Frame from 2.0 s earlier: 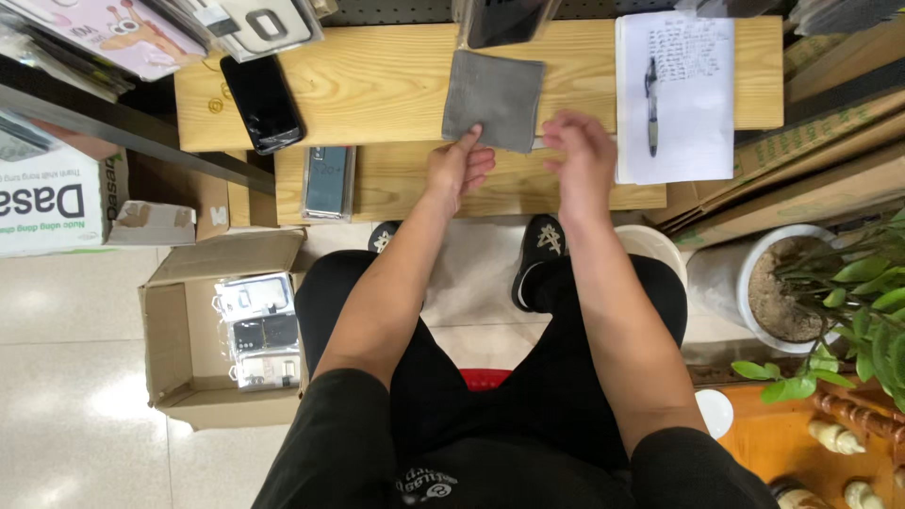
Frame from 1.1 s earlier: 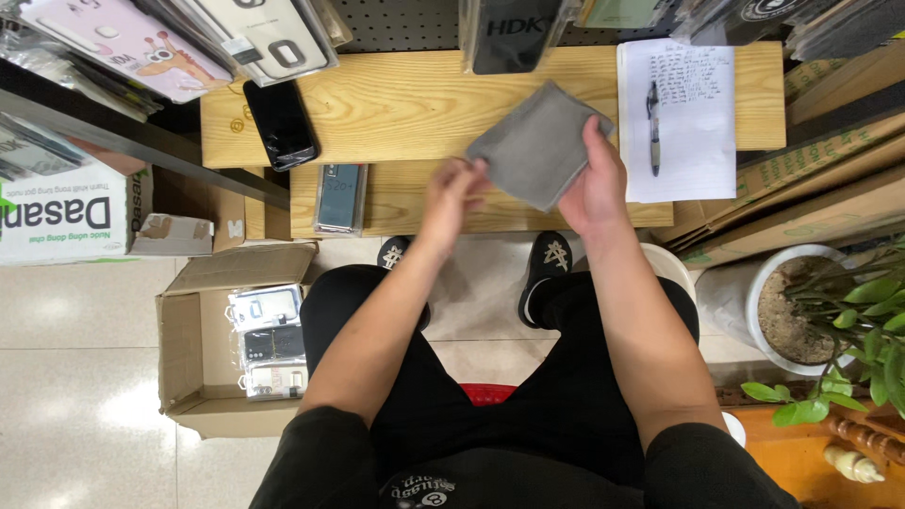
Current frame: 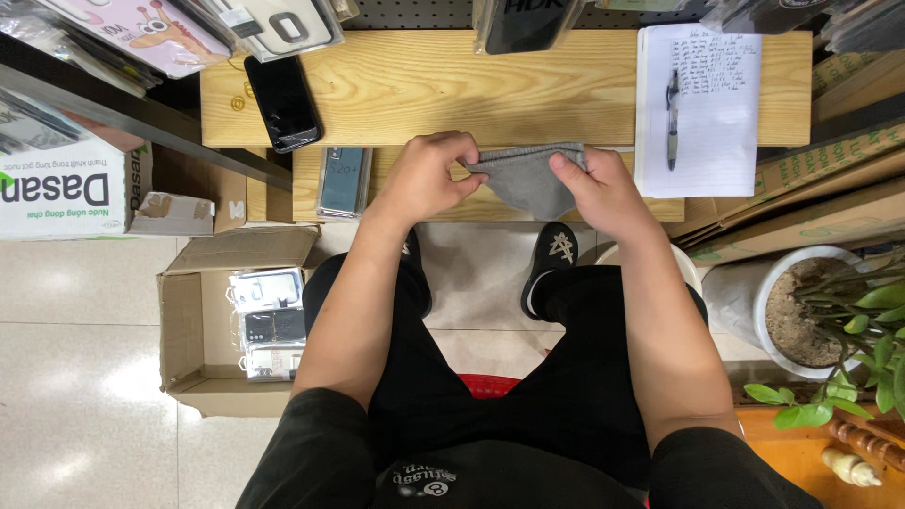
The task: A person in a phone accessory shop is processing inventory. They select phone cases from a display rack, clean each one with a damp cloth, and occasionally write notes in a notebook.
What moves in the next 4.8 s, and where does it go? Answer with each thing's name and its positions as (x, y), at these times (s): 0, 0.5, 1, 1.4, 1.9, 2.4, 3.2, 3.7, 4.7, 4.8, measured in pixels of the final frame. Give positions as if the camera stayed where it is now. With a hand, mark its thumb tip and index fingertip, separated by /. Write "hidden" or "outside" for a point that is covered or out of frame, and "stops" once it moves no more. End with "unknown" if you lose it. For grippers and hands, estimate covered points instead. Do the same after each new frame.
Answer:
gray cleaning cloth: (530, 175) (528, 179) (502, 183) (564, 155) (561, 186) (544, 199) (600, 162) (600, 163) (472, 255) (463, 258)
teal phone case in plastic sleeve: (342, 180) (342, 180) (342, 180) (342, 180) (290, 180) (382, 188) (333, 261) (504, 266) (474, 263) (455, 263)
left hand: (477, 186)/(469, 172) (491, 158)/(485, 138) (472, 125)/(472, 121) (404, 178)/(395, 173) (299, 158)/(259, 143) (405, 160)/(368, 143) (342, 234)/(334, 229) (465, 210)/(457, 162) (426, 206)/(428, 157) (413, 202)/(400, 144)
right hand: (551, 146)/(556, 187) (575, 148)/(561, 172) (543, 155)/(504, 151) (594, 128)/(600, 141) (622, 166)/(596, 143) (620, 193)/(599, 146) (643, 147)/(611, 137) (633, 191)/(620, 173) (450, 334)/(433, 282) (466, 329)/(437, 284)

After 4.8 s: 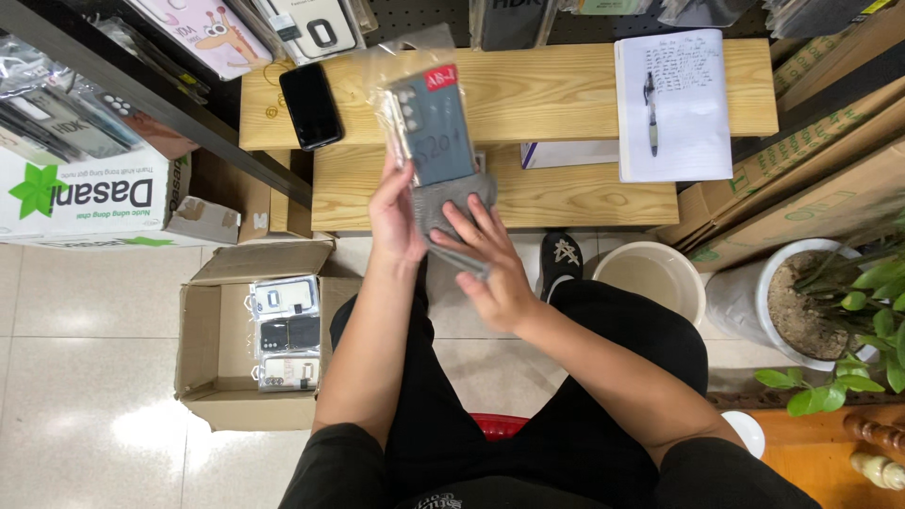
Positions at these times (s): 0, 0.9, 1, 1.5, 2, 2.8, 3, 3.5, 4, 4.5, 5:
gray cleaning cloth: (455, 215) (525, 155) (499, 172) (462, 233) (571, 130) (450, 219) (465, 251) (552, 194) (579, 146) (563, 163) (480, 236)
teal phone case in plastic sleeve: (434, 136) (499, 217) (483, 194) (417, 129) (523, 181) (423, 128) (406, 128) (517, 140) (536, 163) (520, 163) (422, 121)
left hand: (412, 167)/(402, 123) (483, 205)/(505, 171) (455, 185)/(495, 169) (398, 159)/(375, 115) (514, 210)/(516, 165) (390, 149)/(383, 117) (372, 142)/(357, 116) (519, 188)/(500, 167) (546, 211)/(543, 183) (531, 201)/(531, 186) (456, 152)/(445, 145)
right hand: (459, 280)/(433, 241) (492, 227)/(493, 164) (473, 244)/(465, 185) (473, 268)/(436, 232) (562, 201)/(560, 131) (451, 277)/(425, 245) (494, 223)/(487, 225) (574, 153)/(557, 154) (598, 136)/(589, 150) (576, 153)/(562, 161) (510, 201)/(506, 210)

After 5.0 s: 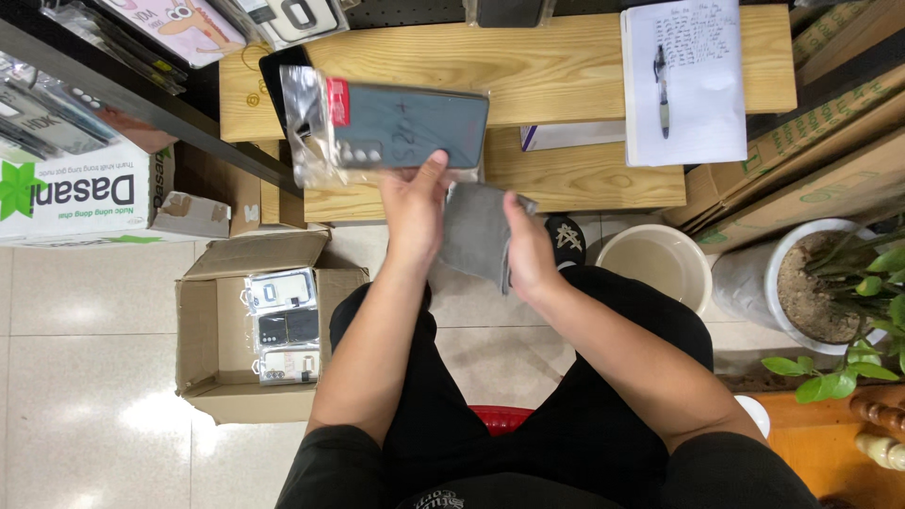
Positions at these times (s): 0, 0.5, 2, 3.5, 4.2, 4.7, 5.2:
gray cleaning cloth: (478, 233) (506, 189) (550, 151) (508, 152) (507, 192) (538, 188) (491, 177)
teal phone case in plastic sleeve: (404, 127) (459, 132) (531, 229) (496, 237) (494, 226) (492, 217) (482, 261)
left hand: (449, 146)/(437, 139) (450, 150)/(463, 157) (546, 242)/(547, 177) (511, 221)/(485, 153) (517, 221)/(529, 201) (497, 217)/(514, 169) (507, 220)/(507, 164)
right hand: (508, 197)/(504, 203) (518, 223)/(500, 171) (556, 189)/(559, 124) (531, 201)/(495, 139) (471, 259)/(448, 201) (542, 146)/(518, 156) (493, 236)/(456, 189)

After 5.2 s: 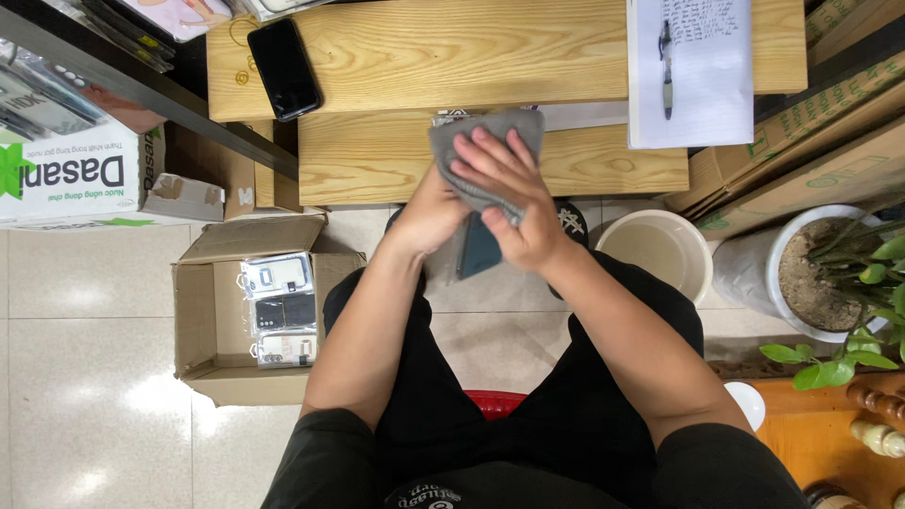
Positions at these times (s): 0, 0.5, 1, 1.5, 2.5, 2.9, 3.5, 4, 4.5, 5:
gray cleaning cloth: (486, 156) (494, 158) (530, 161) (495, 144) (510, 139) (504, 153) (522, 150) (539, 158) (550, 155) (477, 239)
teal phone case in plastic sleeve: (478, 243) (483, 243) (470, 200) (486, 241) (493, 246) (490, 258) (492, 229) (487, 204) (496, 224) (427, 158)
left hand: (504, 202)/(504, 143) (501, 206)/(521, 164) (478, 192)/(473, 115) (503, 203)/(506, 162) (495, 213)/(495, 160) (500, 219)/(511, 185) (493, 213)/(483, 127) (481, 194)/(474, 115) (494, 212)/(502, 134) (393, 122)/(368, 72)
right hand: (487, 217)/(450, 169) (489, 219)/(455, 178) (566, 138)/(555, 155) (489, 190)/(473, 143) (502, 208)/(473, 166) (477, 234)/(451, 181) (540, 185)/(514, 148) (555, 173)/(551, 158) (565, 136)/(533, 118) (477, 192)/(474, 202)

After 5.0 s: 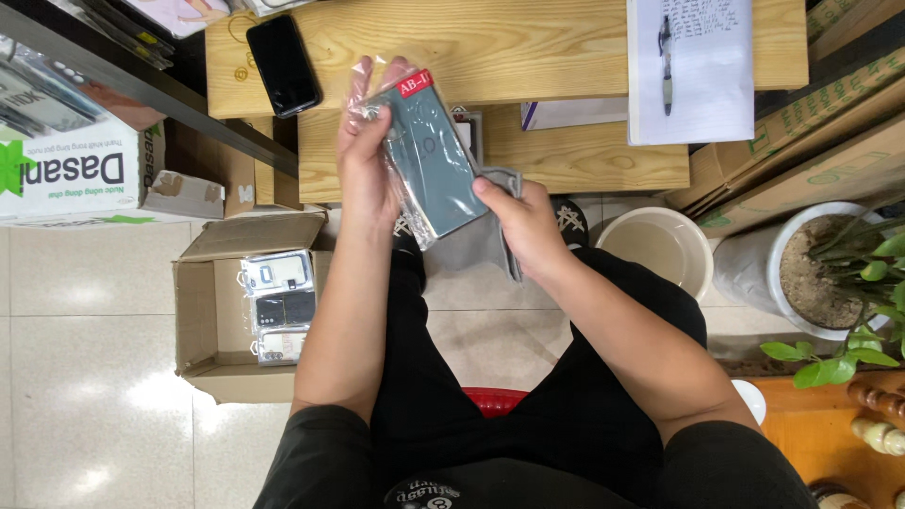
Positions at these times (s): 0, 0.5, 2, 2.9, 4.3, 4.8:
gray cleaning cloth: (478, 238) (503, 215) (584, 131) (577, 110) (483, 176) (491, 187)
teal phone case in plastic sleeve: (428, 156) (449, 111) (528, 167) (525, 162) (460, 91) (481, 103)
left hand: (394, 119)/(369, 69) (415, 126)/(427, 105) (516, 187)/(514, 147) (509, 176)/(522, 147) (443, 135)/(469, 119) (457, 151)/(475, 131)
right hand: (478, 190)/(475, 200) (537, 154)/(525, 169) (624, 104)/(593, 75) (574, 112)/(565, 92) unknown

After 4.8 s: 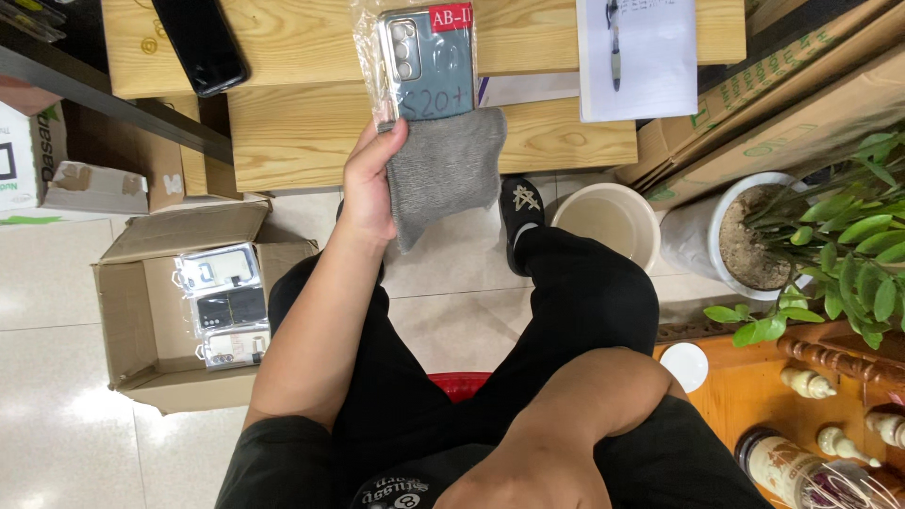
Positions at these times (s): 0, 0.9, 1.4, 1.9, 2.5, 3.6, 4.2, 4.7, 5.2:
gray cleaning cloth: (445, 170) (428, 154) (403, 149) (395, 146) (544, 78) (429, 199) (433, 202) (476, 165) (441, 194)
teal phone case in plastic sleeve: (430, 78) (404, 61) (368, 65) (369, 69) (437, 118) (333, 80) (360, 77) (395, 105) (336, 89)
left hand: (406, 131)/(425, 109) (383, 115)/(393, 99) (350, 102)/(391, 95) (337, 93)/(378, 80) (414, 123)/(408, 86) (298, 88)/(330, 70) (402, 124)/(399, 117) (436, 143)/(440, 150) (384, 120)/(387, 121)

